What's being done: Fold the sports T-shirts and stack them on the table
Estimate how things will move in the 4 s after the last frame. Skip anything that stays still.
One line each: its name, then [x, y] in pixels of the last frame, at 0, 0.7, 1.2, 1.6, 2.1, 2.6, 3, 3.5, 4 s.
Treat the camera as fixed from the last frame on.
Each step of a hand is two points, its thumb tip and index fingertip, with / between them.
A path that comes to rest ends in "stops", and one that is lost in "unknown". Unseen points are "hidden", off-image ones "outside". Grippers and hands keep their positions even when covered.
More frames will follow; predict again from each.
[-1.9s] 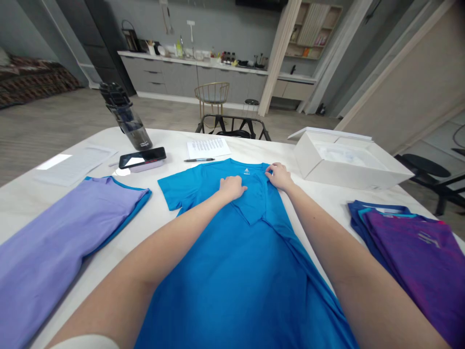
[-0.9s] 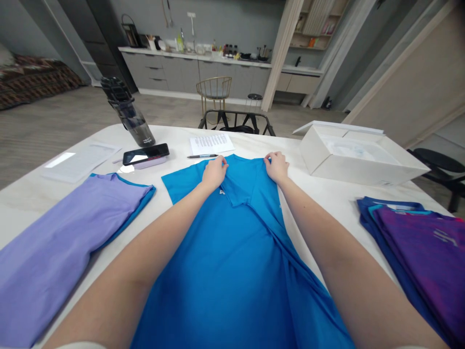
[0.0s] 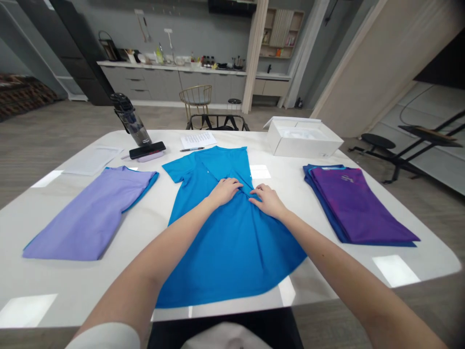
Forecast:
bright blue sports T-shirt: [224, 215] [218, 213] [215, 217] [215, 220] [213, 220] [215, 215] [217, 213] [213, 206] [209, 205]
left hand: [238, 190]/[243, 187] [265, 215]/[270, 213] [240, 238]/[245, 235] [244, 279]/[250, 272] [247, 291]/[247, 286] [244, 269]/[241, 263] [211, 214]/[214, 211] [174, 165]/[177, 164] [174, 161]/[171, 163]
right hand: [250, 198]/[250, 194] [298, 244]/[301, 246] [251, 285]/[247, 281] [262, 303]/[259, 290] [276, 284]/[274, 285] [255, 262]/[257, 263] [232, 206]/[232, 206] [201, 163]/[199, 163] [195, 152]/[194, 153]

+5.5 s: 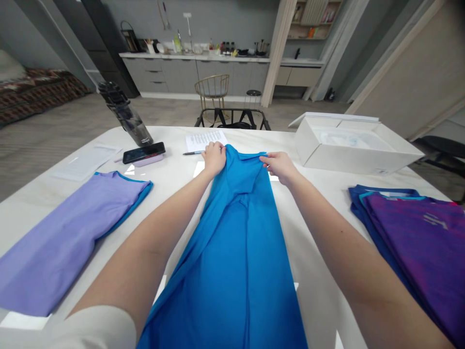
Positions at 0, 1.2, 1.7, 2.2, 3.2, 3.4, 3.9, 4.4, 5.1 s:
bright blue sports T-shirt: [236, 228] [237, 267] [235, 275] [240, 293] [245, 293] [245, 289] [247, 291] [250, 276] [249, 230]
left hand: [224, 149]/[223, 150] [203, 263]/[202, 256] [166, 310]/[170, 300] outside outside outside outside [203, 322]/[206, 295] [223, 213]/[223, 207]
right hand: [258, 159]/[262, 161] [221, 251]/[213, 239] [217, 263]/[216, 253] [214, 332]/[214, 312] outside outside outside [316, 338]/[312, 320] [287, 226]/[283, 218]

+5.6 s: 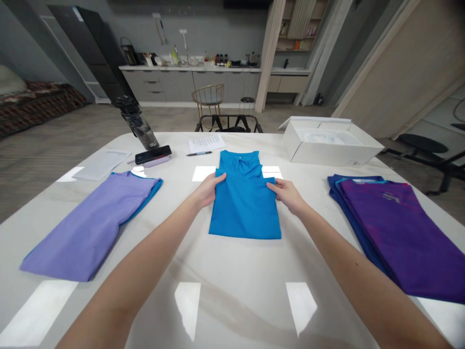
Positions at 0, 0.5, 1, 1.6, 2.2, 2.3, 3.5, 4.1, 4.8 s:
bright blue sports T-shirt: [244, 196] [243, 188] [242, 178] [241, 179] [242, 177] [242, 177] [243, 200] [244, 246] [243, 240]
left hand: [228, 173]/[232, 172] [229, 163]/[230, 162] [227, 148]/[227, 147] [242, 163]/[244, 158] [245, 179]/[247, 172] [245, 182]/[245, 174] [208, 223]/[216, 222] [204, 309]/[209, 303] [221, 198]/[217, 184]
right hand: [265, 183]/[265, 186] [260, 168]/[262, 171] [256, 153]/[257, 154] [242, 158]/[241, 155] [250, 176]/[249, 169] [248, 180]/[249, 173] [276, 229]/[271, 230] [289, 314]/[284, 307] [262, 199]/[265, 186]

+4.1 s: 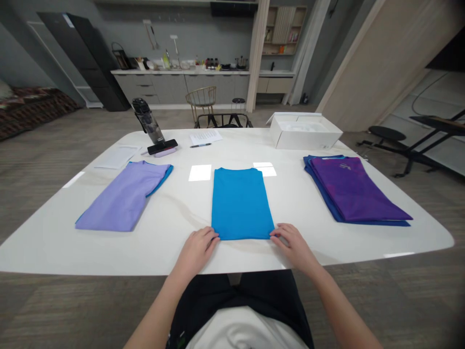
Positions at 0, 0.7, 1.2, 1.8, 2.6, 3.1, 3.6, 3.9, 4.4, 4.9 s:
bright blue sports T-shirt: [241, 203] [241, 204] [242, 202] [345, 233] [398, 209] [349, 192] [343, 191] [353, 188] stops
left hand: [217, 238]/[219, 238] [222, 176]/[218, 166] [223, 173]/[224, 172] [307, 177]/[312, 173] [371, 174]/[367, 171] [315, 167]/[310, 158] [307, 177]/[307, 166] [276, 181]/[279, 173] [210, 192]/[215, 189] [131, 191]/[135, 191]
right hand: [273, 237]/[270, 236] [254, 176]/[255, 167] [256, 176]/[256, 174] [389, 218]/[388, 207] [440, 179]/[441, 175] [355, 169]/[360, 159] [349, 165]/[350, 164] [312, 168]/[312, 160] [218, 188]/[217, 185] [162, 191]/[161, 191]

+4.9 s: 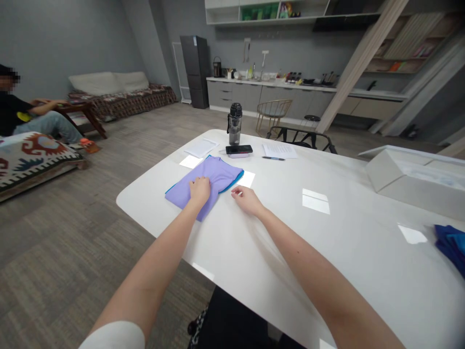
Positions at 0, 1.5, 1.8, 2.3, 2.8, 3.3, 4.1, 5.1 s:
lavender printed T-shirt: [203, 184] [330, 221] [345, 238] [333, 250] [298, 229] [297, 230] [292, 216] [298, 217]
left hand: [208, 183]/[209, 183] [319, 219]/[326, 218] [330, 234]/[344, 239] [319, 217]/[319, 221] [267, 200]/[268, 194] [295, 193]/[291, 198] [236, 176]/[234, 172] [274, 193]/[269, 183]
right hand: [233, 194]/[231, 193] [380, 276]/[383, 286] [369, 256]/[369, 250] [323, 257]/[317, 252] [302, 233]/[299, 229] [320, 211]/[316, 210] [310, 202]/[304, 195] [372, 211]/[369, 212]

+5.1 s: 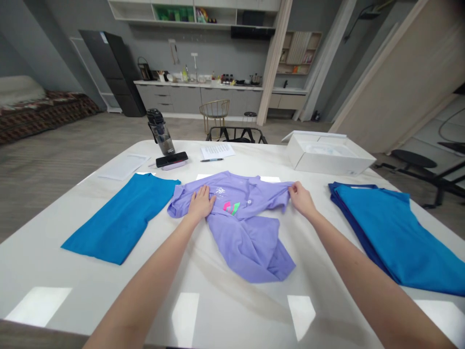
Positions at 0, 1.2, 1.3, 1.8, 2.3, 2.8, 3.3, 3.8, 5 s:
lavender printed T-shirt: [238, 213] [250, 208] [251, 208] [256, 206] [257, 222] [243, 229] [249, 237] [252, 241] [256, 243]
left hand: [214, 196]/[210, 187] [231, 176]/[224, 169] [230, 175]/[227, 169] [269, 217]/[268, 209] [232, 242]/[238, 239] [240, 293]/[249, 292] [212, 286]/[204, 287] [221, 318]/[222, 303] [220, 250]/[219, 245]
right hand: [290, 188]/[289, 189] [257, 179]/[261, 172] [258, 177]/[261, 171] [271, 212]/[275, 210] [264, 272]/[264, 264] [263, 257]/[257, 247] [305, 281]/[311, 279] [311, 304]/[311, 299] [299, 252]/[305, 257]

